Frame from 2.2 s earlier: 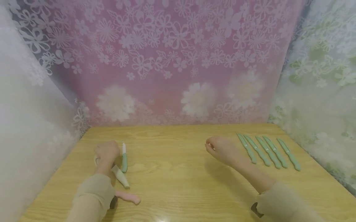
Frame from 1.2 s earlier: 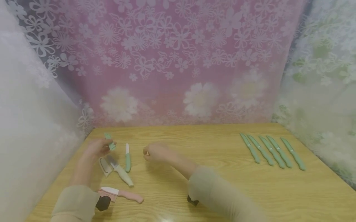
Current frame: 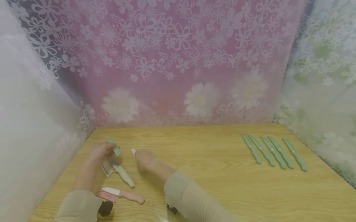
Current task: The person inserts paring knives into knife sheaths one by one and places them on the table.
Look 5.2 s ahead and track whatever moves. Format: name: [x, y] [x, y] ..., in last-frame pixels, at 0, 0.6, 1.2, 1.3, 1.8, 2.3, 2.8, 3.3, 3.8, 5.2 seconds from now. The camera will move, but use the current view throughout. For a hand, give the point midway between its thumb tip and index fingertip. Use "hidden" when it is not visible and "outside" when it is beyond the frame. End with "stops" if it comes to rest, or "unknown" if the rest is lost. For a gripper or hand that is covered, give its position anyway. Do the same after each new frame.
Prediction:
green-handled knife with white blade: [140, 157] [155, 154] [166, 155] [167, 156] [169, 156] [169, 155] stops
green knife sheath: [114, 147] [125, 141] [141, 136] [143, 136] [148, 136] [150, 134] [153, 135] [156, 136] [157, 137] [161, 139]
left hand: [122, 144] [132, 138] [148, 135] [149, 135] [154, 135] [156, 133] [160, 133] [163, 134] [163, 135] [168, 137]
right hand: [145, 162] [158, 158] [169, 156] [169, 157] [171, 157] [171, 155] stops

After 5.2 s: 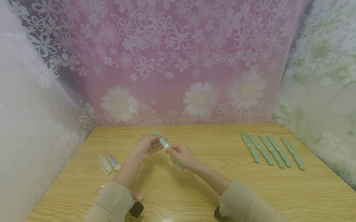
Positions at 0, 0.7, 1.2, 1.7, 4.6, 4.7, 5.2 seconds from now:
green-handled knife with white blade: [169, 151] [170, 151] [172, 149] [172, 150] hidden [239, 149] [239, 149]
green knife sheath: [160, 138] [161, 139] [160, 139] [161, 139] [234, 139] stops
cream knife sheath: [105, 165] [105, 165] [105, 165] [105, 165] [94, 156] [95, 153] [100, 146]
left hand: [167, 136] [168, 138] [166, 138] [168, 138] [100, 155] [101, 154] [107, 145]
right hand: [171, 151] [171, 151] [174, 154] [176, 153] [214, 141] [205, 142] [148, 159]

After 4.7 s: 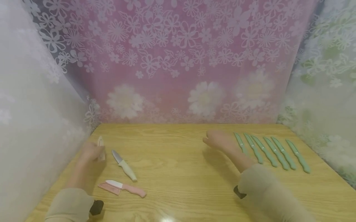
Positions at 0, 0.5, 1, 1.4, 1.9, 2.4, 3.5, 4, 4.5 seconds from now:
cream-handled knife with steel blade: [124, 165] [124, 165] [122, 166] [127, 163] [140, 156] [154, 148] [161, 153] stops
cream knife sheath: [101, 149] [106, 142] [105, 143] [107, 143] [110, 140] [116, 133] [130, 131] [135, 132] [140, 133]
left hand: [107, 150] [112, 142] [112, 142] [114, 141] [117, 137] [122, 129] [136, 127] [141, 129] [146, 129]
right hand: [209, 141] [152, 157] [130, 171] [136, 172] [146, 163] [158, 152] [164, 158] stops

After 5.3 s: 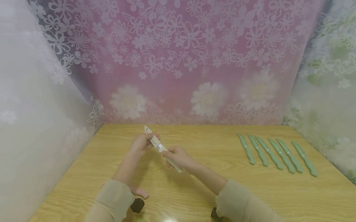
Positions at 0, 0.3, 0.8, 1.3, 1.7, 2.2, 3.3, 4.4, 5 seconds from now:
cream-handled knife with steel blade: [165, 152] [165, 151] [168, 153] [187, 149] [214, 145] [231, 146] [235, 149] stops
cream knife sheath: [152, 137] [155, 138] [157, 138] [176, 136] [207, 134] [225, 135] [228, 135] stops
pink knife sheath: [108, 191] [108, 191] [108, 191] [108, 191] [108, 191] [112, 190] [112, 189] [115, 163] [121, 145]
left hand: [158, 133] [161, 134] [163, 135] [147, 146] [125, 168] [117, 183] [112, 188] [121, 161] [133, 143]
right hand: [167, 155] [167, 154] [170, 156] [189, 152] [215, 147] [232, 148] [231, 143] [149, 177] [137, 187]

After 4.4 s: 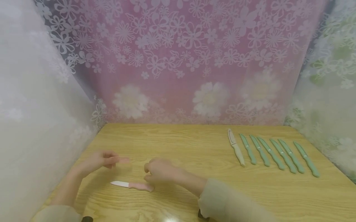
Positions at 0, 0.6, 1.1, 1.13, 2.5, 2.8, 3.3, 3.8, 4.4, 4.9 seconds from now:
pink-handled knife with white blade: [132, 186] [132, 185] [150, 175] [152, 174] [174, 154] [174, 153] stops
pink knife sheath: [120, 159] [125, 142] [130, 137] [130, 137] [153, 134] [154, 133] [156, 132] [160, 133] [162, 135] [163, 136]
left hand: [124, 159] [136, 142] [138, 135] [139, 135] [161, 132] [162, 132] [163, 131] [166, 132] [168, 134] [170, 135]
right hand: [151, 176] [139, 185] [155, 178] [156, 176] [178, 158] [177, 157] stops

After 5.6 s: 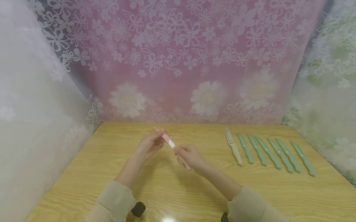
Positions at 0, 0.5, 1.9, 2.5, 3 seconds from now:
pink-handled knife with white blade: [176, 151] [177, 150] [178, 150] [194, 147] hidden
pink knife sheath: [163, 134] [163, 134] [168, 138] [188, 134] hidden
left hand: [169, 131] [169, 130] [175, 135] [180, 141] [173, 148]
right hand: [178, 152] [179, 152] [180, 151] [197, 149] unknown

